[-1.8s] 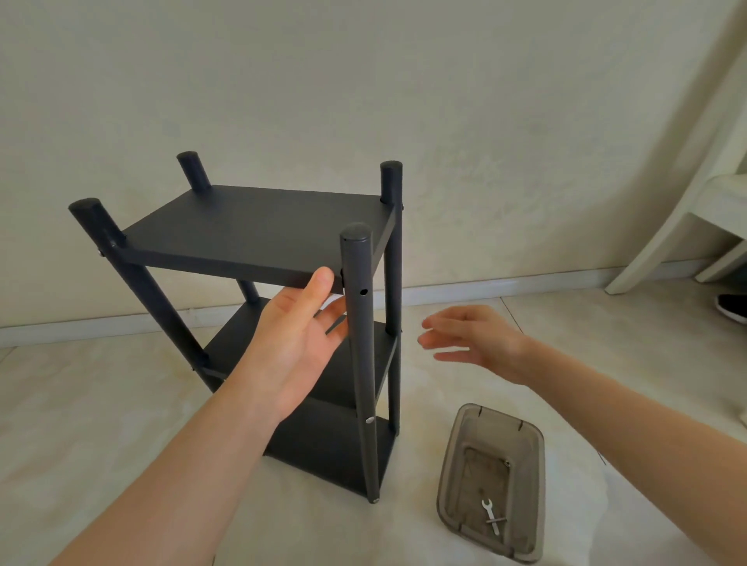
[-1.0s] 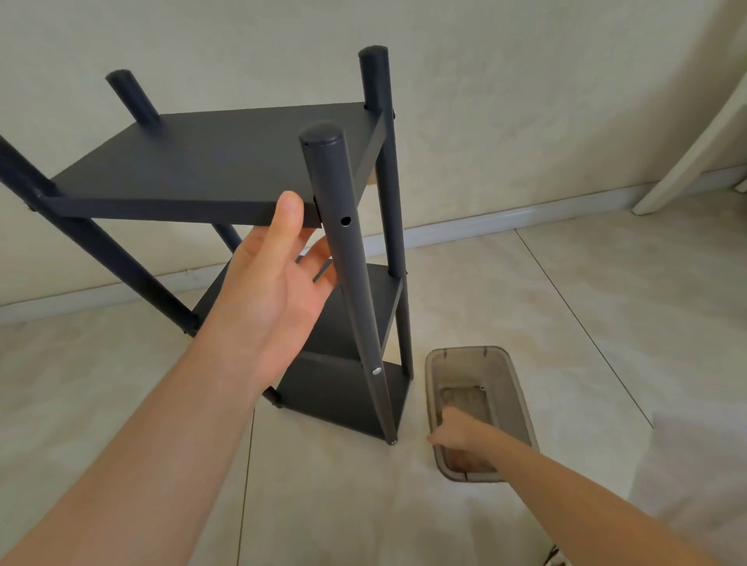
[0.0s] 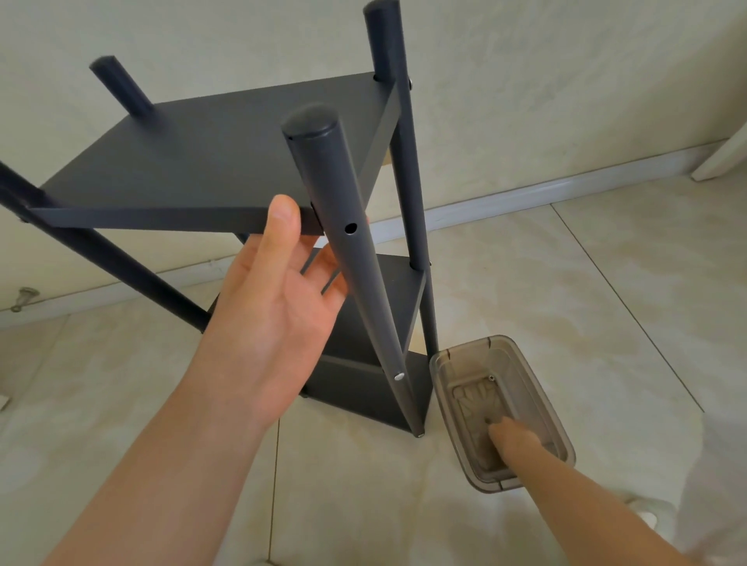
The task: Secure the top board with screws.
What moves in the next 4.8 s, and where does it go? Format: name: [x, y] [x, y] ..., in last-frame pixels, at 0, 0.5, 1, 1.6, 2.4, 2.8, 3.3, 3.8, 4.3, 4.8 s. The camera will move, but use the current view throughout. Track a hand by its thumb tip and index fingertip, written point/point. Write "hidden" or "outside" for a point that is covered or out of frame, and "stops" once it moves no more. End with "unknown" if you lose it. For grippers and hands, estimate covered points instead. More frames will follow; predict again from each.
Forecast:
left hand: [283, 205]/[319, 203] [282, 202]/[326, 191] [290, 203]/[330, 192] [296, 198]/[339, 199] [303, 195]/[329, 204] [310, 199]/[341, 201] [312, 198]/[338, 206] [312, 194]/[340, 196] [311, 195]/[339, 197] [318, 197]/[351, 200]
right hand: [510, 439]/[500, 428] [496, 434]/[486, 410] [463, 343]/[467, 344] [389, 249]/[349, 260] [390, 264]/[404, 248] [346, 251]/[371, 247] [338, 242]/[356, 247] [347, 240]/[360, 247] [346, 241]/[361, 243] [346, 227]/[366, 230]

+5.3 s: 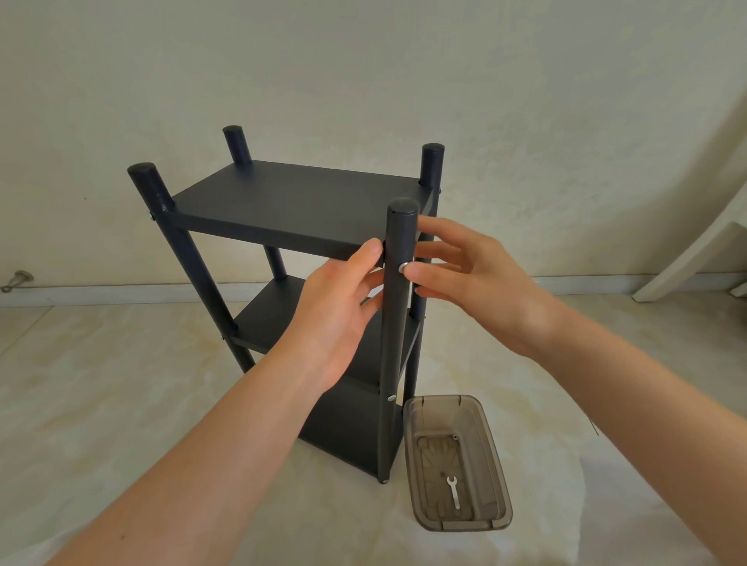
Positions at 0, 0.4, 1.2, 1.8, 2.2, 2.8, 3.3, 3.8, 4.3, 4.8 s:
black three-tier shelf rack: [309, 317] [309, 317] [309, 317] [309, 317] [309, 317] [309, 317] [309, 317] [309, 317] [273, 312] [137, 300]
small silver nut: [454, 438] [454, 438] [454, 438] hidden hidden hidden [454, 372] hidden hidden hidden
translucent gray plastic bin: [458, 463] [458, 463] [458, 463] [458, 463] [458, 463] [462, 468] [487, 412] [476, 403] stops
left hand: [373, 242]/[389, 246] [404, 263]/[374, 232] [415, 261]/[402, 232] [404, 252]/[390, 245] [408, 250]/[398, 231] [407, 251]/[400, 234] [405, 252]/[390, 238] [410, 258]/[392, 237] [390, 253]/[370, 225] [219, 163]/[219, 172]
right hand: [399, 268]/[397, 217] [403, 271]/[397, 224] [452, 383]/[444, 383] [448, 454]/[445, 454] [450, 450]/[448, 440] [459, 443]/[451, 437] [452, 387]/[454, 386] [442, 337]/[438, 336] [401, 310]/[389, 314] [304, 240]/[285, 251]

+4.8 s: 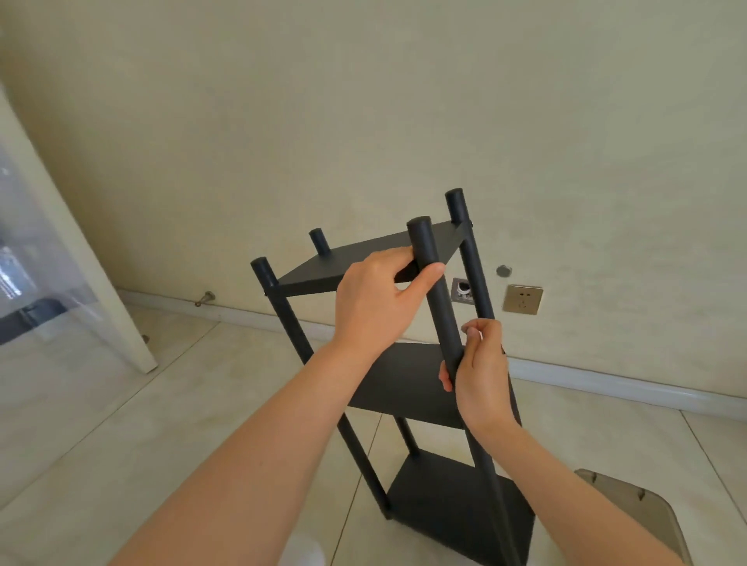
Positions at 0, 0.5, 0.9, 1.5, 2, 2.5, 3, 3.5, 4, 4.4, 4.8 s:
black three-tier shelf rack: [403, 379] [350, 403] [366, 426] [401, 441] [395, 441] [399, 448] [394, 452] [397, 454] [398, 454] [400, 452] [397, 446]
silver screw: hidden hidden hidden [278, 466] [275, 481] [275, 485] [277, 496] [280, 506] [279, 505] hidden hidden
small silver nut: hidden hidden hidden [345, 424] [299, 407] hidden hidden hidden hidden [263, 410] hidden
left hand: [439, 262]/[429, 265] [298, 281]/[300, 285] [241, 367]/[245, 372] [279, 467]/[279, 455] [275, 481]/[273, 473] [283, 488]/[264, 487] [281, 495]/[256, 491] [284, 500]/[260, 504] [288, 495]/[285, 452] [288, 491]/[287, 452] [289, 484]/[286, 452]
right hand: [477, 325]/[458, 332] [378, 315]/[365, 317] [333, 359]/[327, 362] [344, 429]/[343, 426] [293, 411]/[298, 408] [258, 400]/[270, 396] [258, 409]/[270, 404] [254, 413]/[266, 408] [254, 412]/[265, 408] [256, 414]/[267, 409] [294, 413]/[293, 415]

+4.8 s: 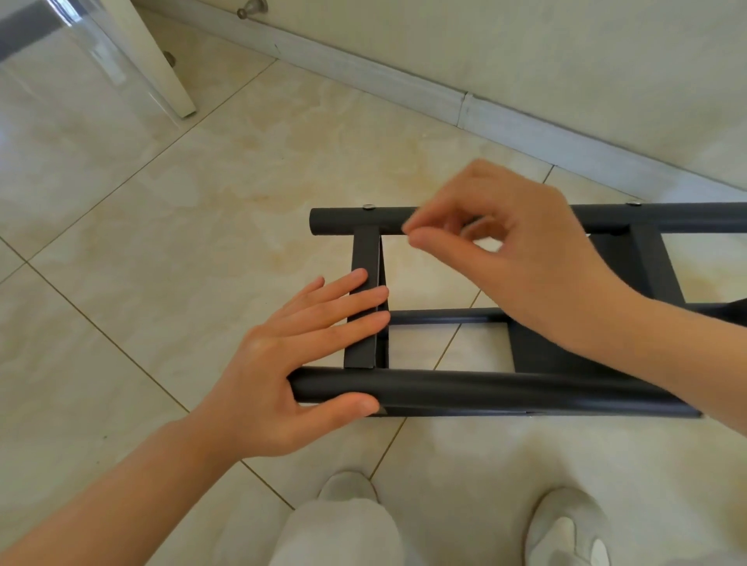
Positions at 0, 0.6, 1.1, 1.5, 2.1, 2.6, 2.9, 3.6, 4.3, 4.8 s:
black three-tier shelf rack: [566, 321] [578, 315] [580, 316] [576, 317] [573, 318] [566, 317] stops
right hand: [414, 230]/[408, 232] [372, 358]/[370, 361] [371, 355]/[363, 359] [372, 355]/[359, 362] [356, 360]/[345, 382] [368, 360]/[365, 376] [359, 364]/[349, 382] [362, 365]/[353, 383] [362, 362]/[349, 381] [369, 365]/[358, 385]

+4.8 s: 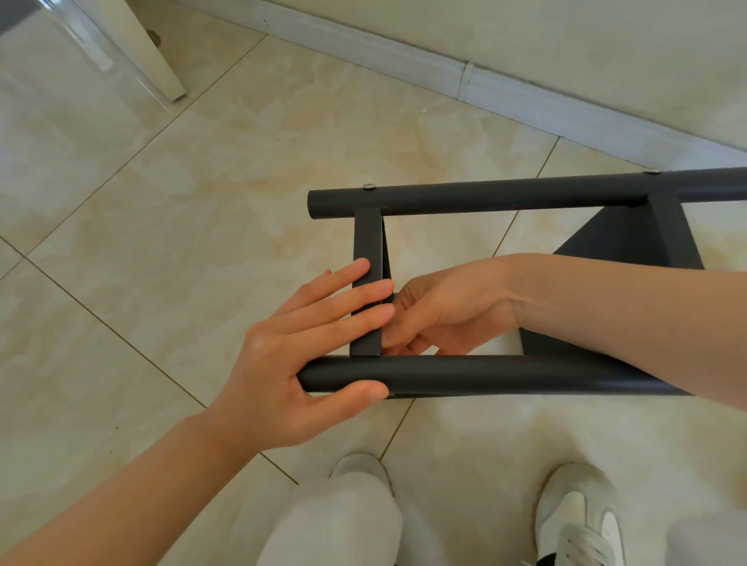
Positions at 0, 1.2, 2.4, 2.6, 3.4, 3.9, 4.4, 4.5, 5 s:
black three-tier shelf rack: [584, 295] [585, 299] [677, 262] outside hidden hidden hidden hidden hidden
silver screw: hidden hidden [396, 287] [445, 153] hidden hidden hidden hidden hidden
left hand: [390, 359]/[379, 297] [384, 375]/[362, 270] [422, 264]/[362, 200] [494, 135]/[408, 49] unknown
right hand: [376, 348]/[366, 369] [401, 333]/[370, 347] [488, 294]/[471, 304] [557, 182]/[519, 199] unknown

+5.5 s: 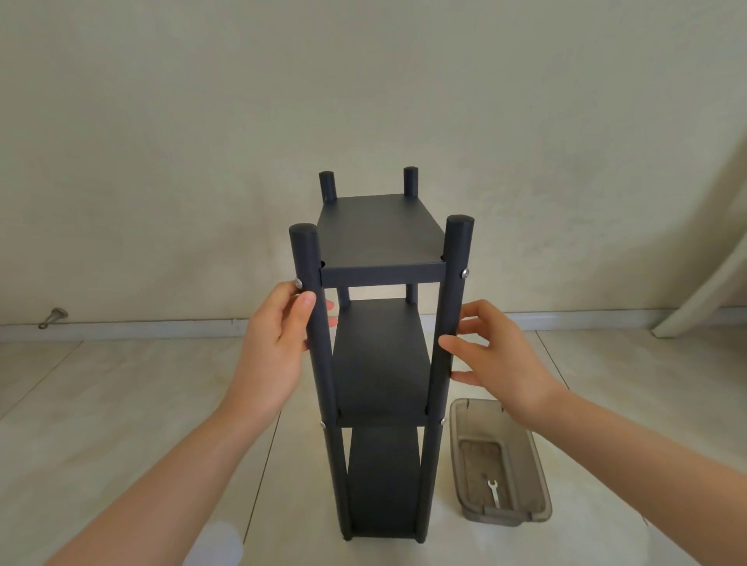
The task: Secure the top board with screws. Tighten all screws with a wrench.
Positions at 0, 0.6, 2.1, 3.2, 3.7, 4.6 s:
black three-tier shelf rack: [379, 362] [367, 383] [380, 356] [372, 356] [365, 355] [389, 357]
silver screw: [298, 285] [269, 326] [300, 212] [267, 211] [258, 220] [293, 218]
left hand: [303, 291]/[320, 291] [278, 337]/[291, 340] [324, 295]/[321, 285] [397, 304]/[401, 312] [388, 303]/[390, 304] [403, 303]/[409, 292]
right hand: [442, 332]/[447, 316] [421, 380]/[415, 352] [436, 288]/[427, 255] [401, 247]/[391, 245] [492, 452]/[493, 462] [480, 533]/[486, 550]

